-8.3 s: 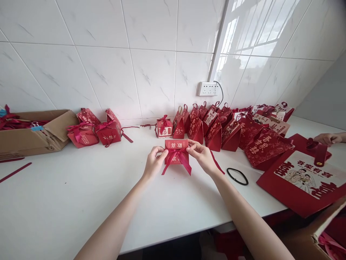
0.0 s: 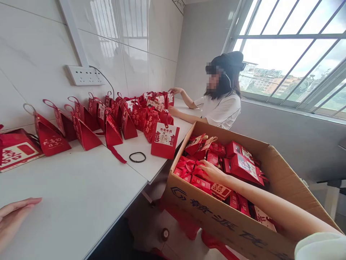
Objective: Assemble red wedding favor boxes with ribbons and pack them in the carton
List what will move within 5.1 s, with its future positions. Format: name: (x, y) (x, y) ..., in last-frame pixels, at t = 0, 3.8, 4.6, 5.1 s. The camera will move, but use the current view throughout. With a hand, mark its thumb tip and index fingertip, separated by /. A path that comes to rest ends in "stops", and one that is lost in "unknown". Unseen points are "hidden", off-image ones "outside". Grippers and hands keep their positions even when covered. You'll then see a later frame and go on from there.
right hand: (202, 173)/(196, 169) (215, 183)/(211, 165) (212, 184)/(204, 168) (215, 176)/(205, 164)

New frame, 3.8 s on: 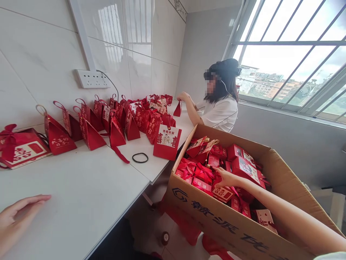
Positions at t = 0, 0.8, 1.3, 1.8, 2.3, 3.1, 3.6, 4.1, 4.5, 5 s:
plain-topped red favor box with bow and cord handle: hidden hidden hidden hidden hidden hidden outside (35, 188) (34, 190) (17, 193)
right hand: (216, 186)/(212, 167) (213, 186)/(206, 170) (216, 177)/(206, 166) (86, 188)/(86, 188) (59, 179)/(64, 182) (57, 179)/(60, 184) (52, 166)/(54, 157) (62, 164)/(58, 170) (58, 164)/(58, 160) (48, 179)/(50, 163)

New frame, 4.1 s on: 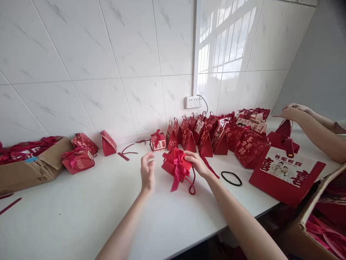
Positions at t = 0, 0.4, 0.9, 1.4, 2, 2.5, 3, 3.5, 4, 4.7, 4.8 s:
plain-topped red favor box with bow and cord handle: (177, 165) (174, 165) (170, 164) (170, 163) (167, 164) (169, 164) (170, 163) stops
left hand: (153, 160)/(152, 153) (169, 165)/(161, 153) (161, 159)/(158, 157) (167, 175)/(162, 178) (164, 160)/(163, 162) (162, 158)/(162, 164) (166, 160)/(165, 165) (165, 158)/(162, 166) (164, 158)/(162, 166) (164, 161)/(163, 163) (164, 161)/(163, 164)
right hand: (184, 155)/(180, 158) (182, 154)/(178, 151) (176, 162)/(175, 151) (176, 161)/(180, 154) (175, 161)/(182, 162) (179, 156)/(183, 166) (179, 156)/(183, 163) (180, 155)/(183, 165) (181, 154)/(183, 160) (181, 154)/(185, 158) (180, 155)/(184, 156)

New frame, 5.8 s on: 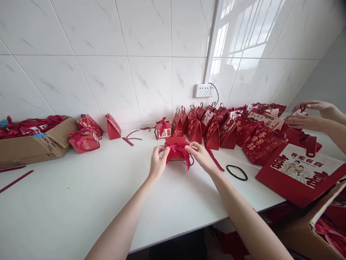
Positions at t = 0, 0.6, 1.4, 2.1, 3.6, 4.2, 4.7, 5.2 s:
left hand: (168, 147)/(167, 150) (174, 153)/(166, 139) (171, 157)/(166, 138) (171, 158)/(166, 139) (175, 154)/(164, 140) (176, 154)/(166, 140) (172, 150)/(167, 147) (168, 147)/(166, 150)
right hand: (185, 146)/(188, 150) (184, 151)/(186, 140) (188, 158)/(184, 135) (186, 150)/(185, 140) (188, 148)/(196, 154) (188, 145)/(191, 145) (186, 146)/(187, 147) (187, 145)/(188, 147)

